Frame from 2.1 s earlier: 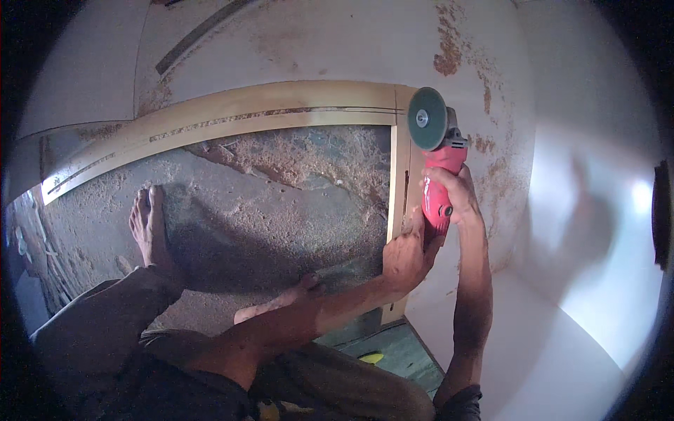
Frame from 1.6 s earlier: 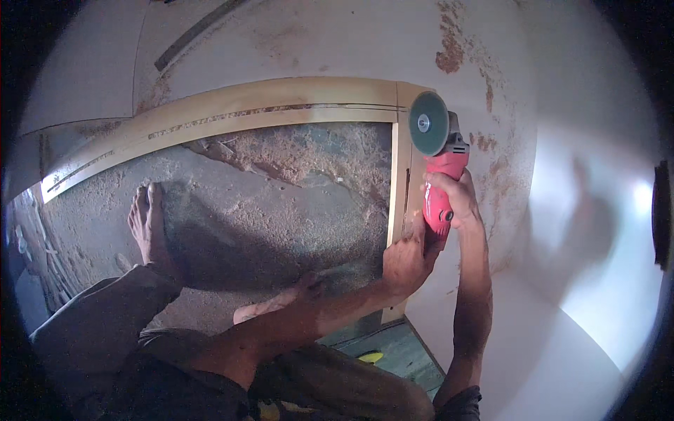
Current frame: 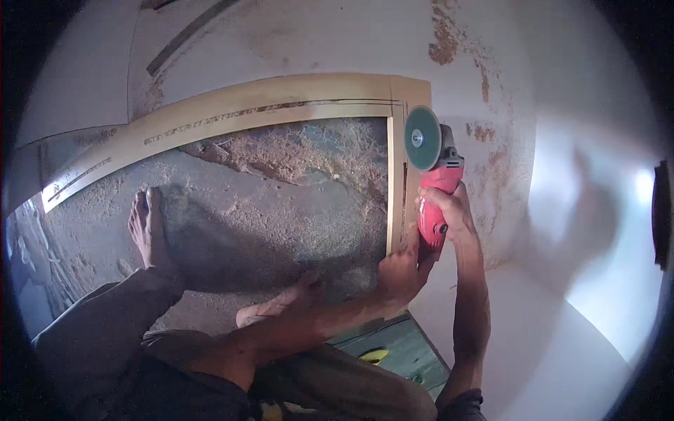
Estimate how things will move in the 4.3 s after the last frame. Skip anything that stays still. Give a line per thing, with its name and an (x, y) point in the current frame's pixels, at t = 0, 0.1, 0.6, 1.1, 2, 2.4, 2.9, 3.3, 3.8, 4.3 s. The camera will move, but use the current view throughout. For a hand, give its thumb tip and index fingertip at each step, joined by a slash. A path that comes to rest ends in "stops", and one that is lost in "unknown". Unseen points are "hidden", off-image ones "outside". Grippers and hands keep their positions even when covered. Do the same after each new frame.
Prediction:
red angle grinder with green disc: (440, 180) (440, 182) (438, 193) (439, 198) (438, 198) (439, 190) (440, 182) (439, 176) (441, 163) (442, 160)
left hand: (435, 254)/(410, 220) (436, 256)/(410, 221) (435, 266)/(410, 233) (435, 270)/(410, 237) (437, 269)/(411, 235) (436, 263)/(410, 230) (436, 257)/(410, 224) (439, 252)/(411, 216) (438, 242)/(414, 212) (438, 241)/(416, 211)
right hand: (421, 190)/(423, 183) (421, 192)/(423, 185) (421, 202)/(422, 198) (421, 206)/(422, 203) (421, 208)/(423, 204) (421, 199)/(422, 195) (421, 192)/(423, 186) (422, 185)/(423, 182) (422, 173)/(424, 165) (423, 170)/(425, 163)

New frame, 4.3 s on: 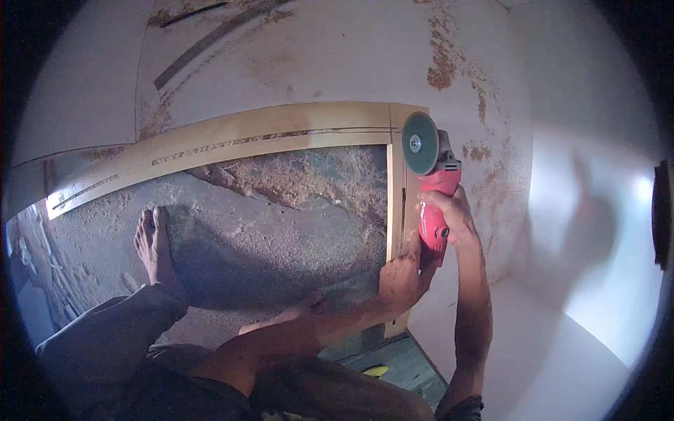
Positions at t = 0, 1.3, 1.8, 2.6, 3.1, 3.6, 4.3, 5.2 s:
red angle grinder with green disc: (440, 183) (437, 195) (437, 201) (437, 210) (436, 212) (435, 216) (452, 210) (310, 194)
left hand: (437, 262)/(415, 233) (444, 270)/(416, 237) (441, 277)/(415, 246) (442, 280)/(418, 249) (439, 283)/(415, 253) (438, 288)/(413, 258) (432, 297)/(416, 251) (167, 347)/(174, 295)
right hand: (422, 193)/(424, 187) (421, 207)/(421, 200) (422, 213)/(423, 207) (421, 221)/(422, 216) (421, 223)/(422, 220) (420, 227)/(421, 225) (440, 218)/(434, 212) (303, 183)/(293, 179)

